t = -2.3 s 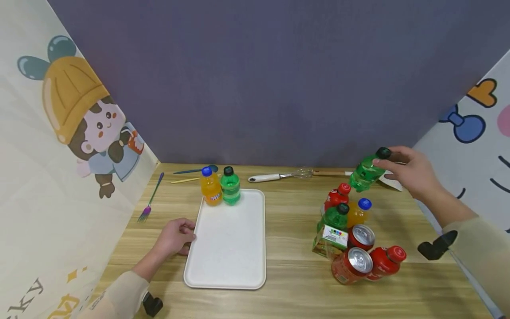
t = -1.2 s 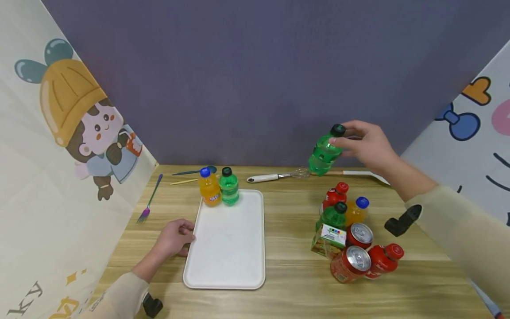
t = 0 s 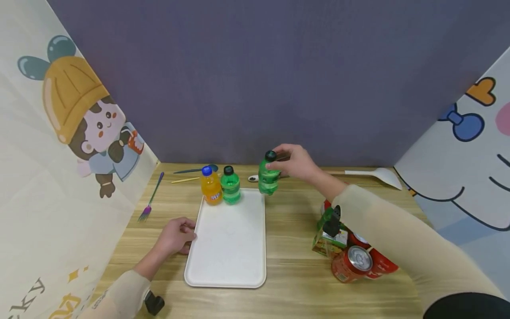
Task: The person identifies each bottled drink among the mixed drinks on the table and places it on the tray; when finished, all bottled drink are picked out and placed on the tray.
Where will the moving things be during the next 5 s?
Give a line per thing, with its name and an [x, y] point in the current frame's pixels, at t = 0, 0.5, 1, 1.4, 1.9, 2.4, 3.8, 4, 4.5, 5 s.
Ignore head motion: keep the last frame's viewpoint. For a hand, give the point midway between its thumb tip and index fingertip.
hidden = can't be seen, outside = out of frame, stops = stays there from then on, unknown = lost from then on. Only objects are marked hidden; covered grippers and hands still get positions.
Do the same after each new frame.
green soda bottle with black cap: [269, 175] [256, 187] [252, 191] stops
right hand: [270, 162] [254, 174] [250, 179] [250, 178] [251, 176] [252, 175] [318, 161] [333, 166] [368, 182] [391, 207]

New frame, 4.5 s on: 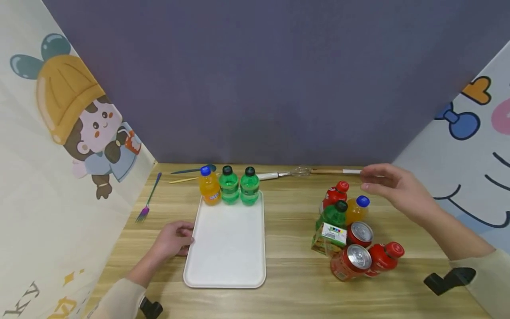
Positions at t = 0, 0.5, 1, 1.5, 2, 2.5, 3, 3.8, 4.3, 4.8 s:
right hand: [367, 181] [390, 206] [397, 231] [397, 244] [393, 249] [392, 251] [391, 253] [393, 250] [394, 247] [395, 245]

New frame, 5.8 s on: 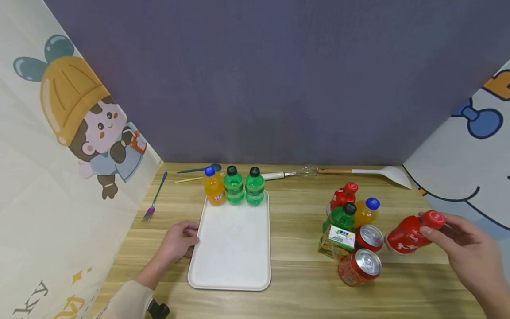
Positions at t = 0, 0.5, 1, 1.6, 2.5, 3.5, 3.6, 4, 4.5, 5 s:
red cola bottle with red cap: [412, 234] [415, 218] [392, 195] [331, 179] [258, 187] [217, 203] [216, 203] [214, 205] [212, 205] [210, 205]
right hand: [430, 222] [434, 207] [409, 182] [341, 166] [258, 175] [212, 194] [211, 194] [209, 196] stops

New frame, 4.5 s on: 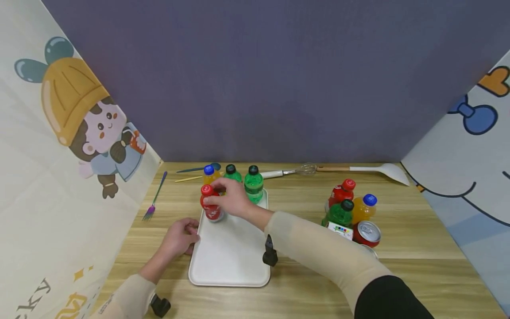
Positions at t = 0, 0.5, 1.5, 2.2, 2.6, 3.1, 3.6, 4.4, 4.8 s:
right hand: [206, 194] [205, 195] [211, 196] [263, 183] [303, 176] [349, 176] [374, 186] [377, 194] [371, 202]

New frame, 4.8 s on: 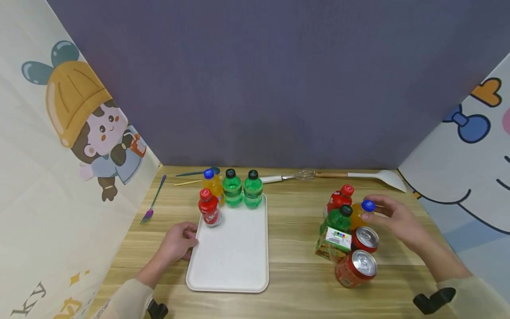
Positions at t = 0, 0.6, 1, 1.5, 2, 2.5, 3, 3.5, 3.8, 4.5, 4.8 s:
orange soda bottle with blue cap: [360, 215] [360, 215] [362, 214] [369, 205] [373, 189] [338, 175] [286, 179] [251, 193] [240, 200] [232, 210] [231, 210]
right hand: [369, 207] [367, 210] [369, 208] [382, 195] [385, 176] [348, 161] [291, 165] [249, 181] [237, 190] [228, 201] [226, 201]

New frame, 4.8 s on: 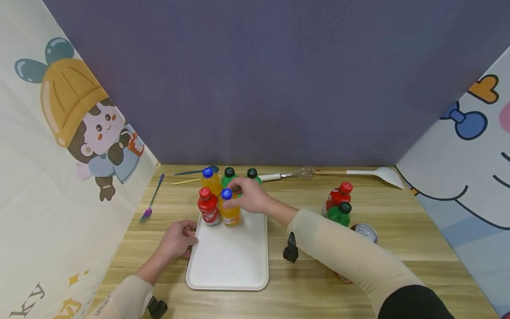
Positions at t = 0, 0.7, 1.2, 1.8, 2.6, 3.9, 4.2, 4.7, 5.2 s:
right hand: [226, 200] [226, 198] [231, 193] [280, 176] [350, 178] [346, 193] [345, 193] [348, 192] [354, 189]

